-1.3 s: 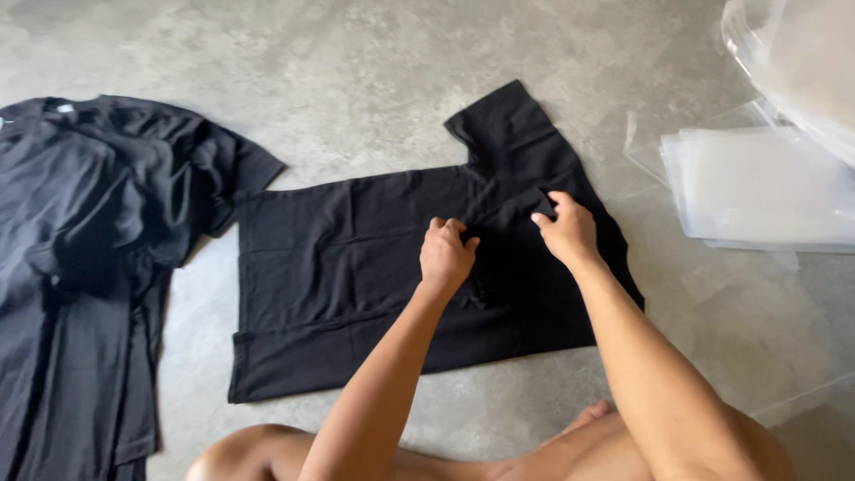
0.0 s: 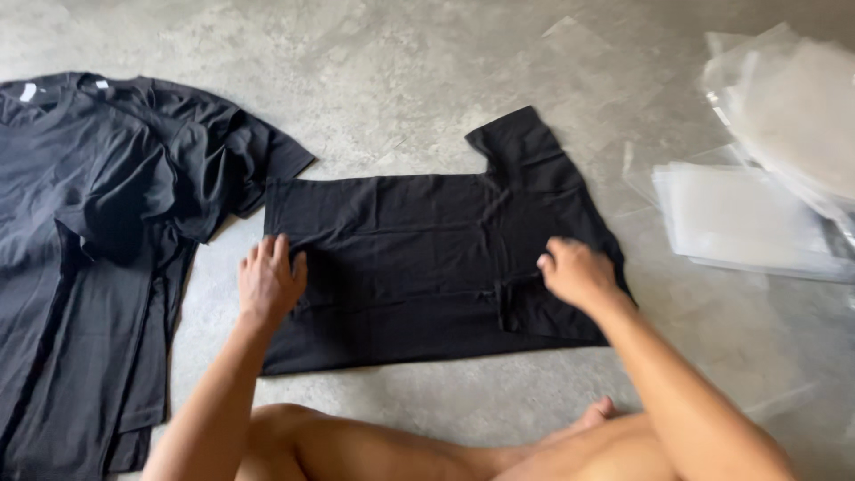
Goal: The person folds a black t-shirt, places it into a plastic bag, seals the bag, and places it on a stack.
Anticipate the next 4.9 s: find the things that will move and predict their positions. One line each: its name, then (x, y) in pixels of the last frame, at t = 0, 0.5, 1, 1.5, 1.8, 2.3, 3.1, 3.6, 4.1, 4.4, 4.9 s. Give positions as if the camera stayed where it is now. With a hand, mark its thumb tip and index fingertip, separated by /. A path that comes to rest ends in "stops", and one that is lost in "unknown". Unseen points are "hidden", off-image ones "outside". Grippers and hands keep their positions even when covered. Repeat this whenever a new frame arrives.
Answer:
black t-shirt: (434, 267) (435, 263) (433, 292) (439, 294) (439, 289) (429, 298) (433, 299) (435, 291) (429, 303) (437, 294) (434, 302)
left hand: (305, 264)/(291, 241) (293, 210)/(311, 183) (276, 283)/(284, 273) (263, 301)/(262, 298) (409, 317)/(411, 287) (524, 296)/(524, 289) (516, 272)/(519, 253) (538, 259)/(524, 274) (527, 251)/(524, 259) (529, 247)/(517, 249) (506, 265)/(499, 234)
right hand: (545, 269)/(546, 253) (506, 157)/(496, 108) (578, 291)/(565, 279) (563, 324)/(562, 321) (551, 317)/(540, 311) (562, 340)/(561, 311) (537, 317)/(563, 276) (542, 293)/(559, 277) (572, 269)/(578, 267) (591, 235)/(603, 241) (583, 256)/(589, 249)

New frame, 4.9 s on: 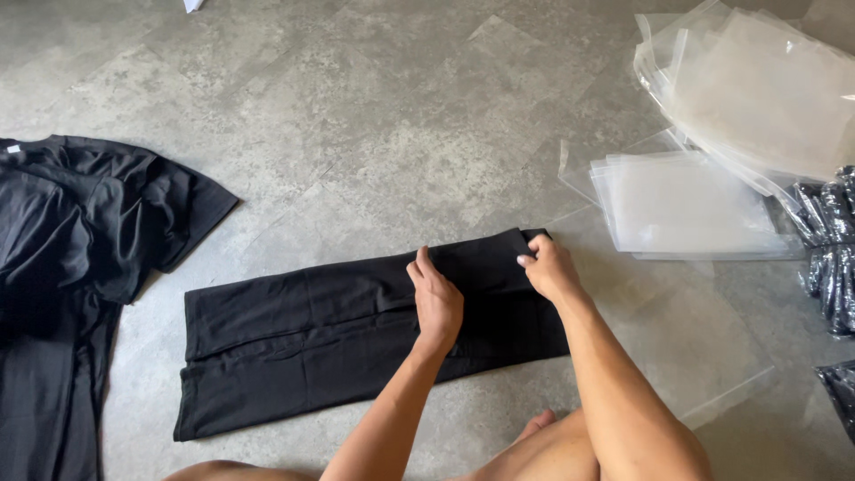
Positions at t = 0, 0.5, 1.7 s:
black t-shirt: (374, 334) (379, 331) (384, 320)
left hand: (441, 288)/(431, 257) (451, 290)/(440, 262) (220, 315)/(199, 301)
right hand: (525, 267)/(532, 258) (533, 246)/(543, 243) (453, 307)/(459, 268)

